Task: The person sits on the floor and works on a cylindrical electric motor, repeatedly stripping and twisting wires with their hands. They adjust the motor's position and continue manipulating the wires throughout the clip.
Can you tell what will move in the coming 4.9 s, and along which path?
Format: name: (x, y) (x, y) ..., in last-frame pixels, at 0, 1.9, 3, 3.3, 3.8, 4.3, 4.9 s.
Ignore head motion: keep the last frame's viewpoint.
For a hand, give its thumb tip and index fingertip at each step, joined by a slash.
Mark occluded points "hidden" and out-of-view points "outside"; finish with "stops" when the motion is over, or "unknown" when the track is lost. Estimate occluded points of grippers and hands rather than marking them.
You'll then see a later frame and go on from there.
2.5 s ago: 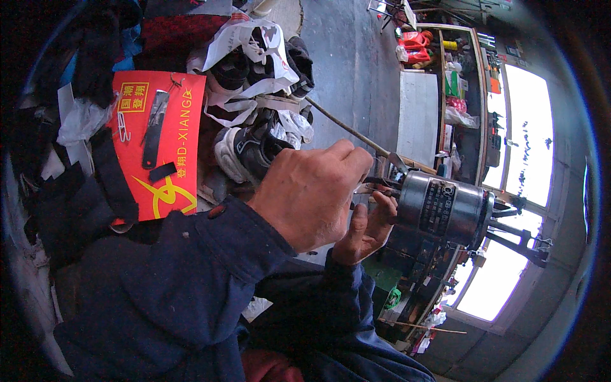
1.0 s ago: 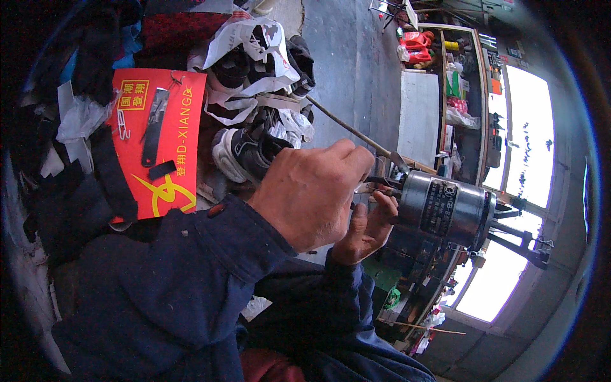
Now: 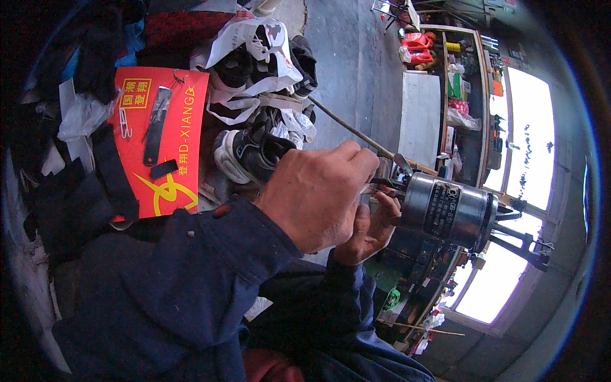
shoe-patching sewing machine with cylindrical head: (446, 210) (439, 206) (335, 114) (312, 100) (311, 98) (377, 136) (338, 111)
metal crank wheel: hidden hidden (417, 204) (414, 199) (400, 192) (433, 219) (406, 196)
left hand: (354, 186)/(360, 173) (351, 199)/(368, 194) (327, 162)/(326, 160) (323, 162)/(323, 160) (318, 162)/(320, 158) (309, 166)/(316, 160) (309, 181)/(308, 177)
right hand: (361, 209)/(382, 195) (357, 209)/(368, 200) (417, 213)/(421, 211) (414, 210)/(417, 209) (371, 198)/(375, 198) (356, 211)/(352, 198) (388, 214)/(399, 211)

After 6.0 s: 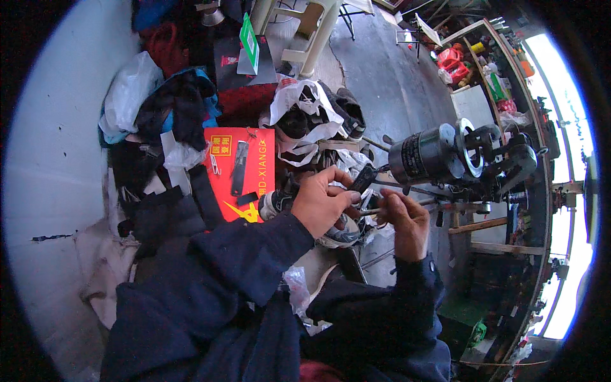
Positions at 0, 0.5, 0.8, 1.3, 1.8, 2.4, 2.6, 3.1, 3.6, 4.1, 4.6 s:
shoe-patching sewing machine with cylindrical head: (427, 156) (427, 156) (427, 156) (427, 156) (427, 156) (427, 156) (427, 156) (394, 126) (380, 131) (378, 126) (376, 127)
black fabric strip: (363, 180) (367, 183) (367, 184) (363, 178) (359, 180) (360, 178) (350, 183) (354, 180) (347, 182) stops
left hand: (358, 197)/(352, 186) (360, 201)/(356, 189) (359, 194)/(358, 191) (363, 180)/(361, 180) (359, 178)/(357, 180) (356, 176)/(353, 177) (353, 175)/(352, 175) (358, 169)/(359, 171) (352, 172)/(353, 173) stops
right hand: (395, 199)/(385, 196) (373, 189)/(368, 194) (372, 187)/(368, 195) (365, 188)/(360, 192) (368, 190)/(364, 193) (357, 218)/(377, 176) (378, 222)/(383, 193) (429, 214)/(435, 211) (467, 213)/(467, 208) (434, 216)/(434, 211) (437, 214)/(438, 209)

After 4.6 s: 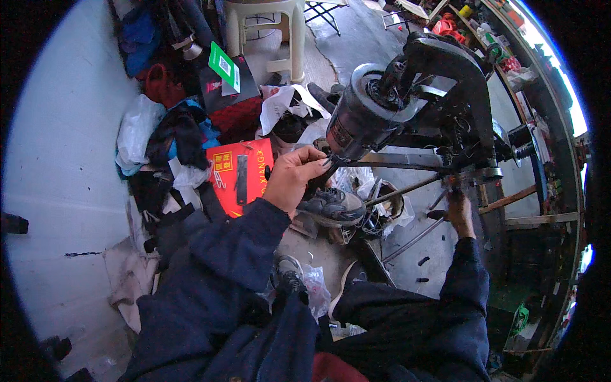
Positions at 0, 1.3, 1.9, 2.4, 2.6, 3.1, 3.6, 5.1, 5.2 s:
shoe-patching sewing machine with cylindrical head: (368, 115) (384, 102) (339, 103) (308, 81) (307, 77) (327, 86) (379, 108) (375, 113) (369, 113)
left hand: (326, 162)/(329, 163) (331, 162)/(333, 163) (321, 160)/(324, 160) (310, 153)/(314, 155) (311, 154)/(316, 158) (313, 159)/(316, 158) (332, 165)/(331, 166) (328, 163)/(329, 163) (327, 162)/(329, 162)
right hand: (453, 192)/(454, 187) (446, 198)/(452, 195) (422, 146)/(411, 144) (406, 125)/(390, 117) (399, 118)/(384, 115) (405, 125)/(387, 122) (454, 196)/(460, 191) (443, 193)/(445, 186) (448, 194)/(453, 188)

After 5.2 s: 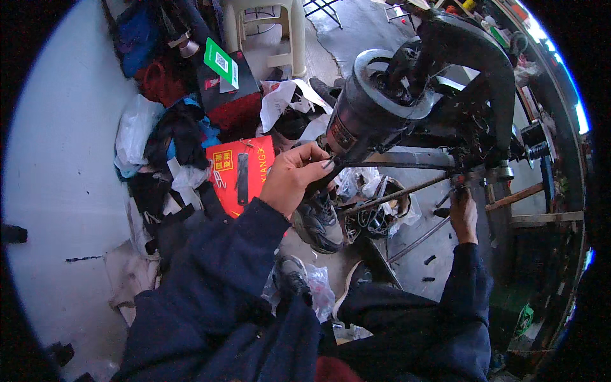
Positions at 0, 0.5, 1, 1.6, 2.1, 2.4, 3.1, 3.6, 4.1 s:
shoe-patching sewing machine with cylindrical head: (374, 108) (369, 111) (367, 111) (401, 100) (423, 103) (434, 112) (408, 118) stops
black fabric strip: (326, 176) (325, 176) (324, 178) (341, 167) (353, 159) stops
left hand: (330, 162)/(331, 162) (329, 161)/(331, 162) (329, 165)/(335, 158) (338, 163)/(338, 165) (344, 164)/(345, 163) (346, 166)/(345, 164) (343, 170)/(342, 162) (344, 172)/(344, 167) (343, 174)/(344, 169)
right hand: (456, 193)/(461, 186) (466, 188)/(467, 182) (500, 188)/(502, 183) (453, 190)/(455, 184) (462, 188)/(462, 190) (464, 188)/(465, 194) (465, 195)/(464, 199) (387, 214)/(412, 177) (346, 170)/(370, 134)

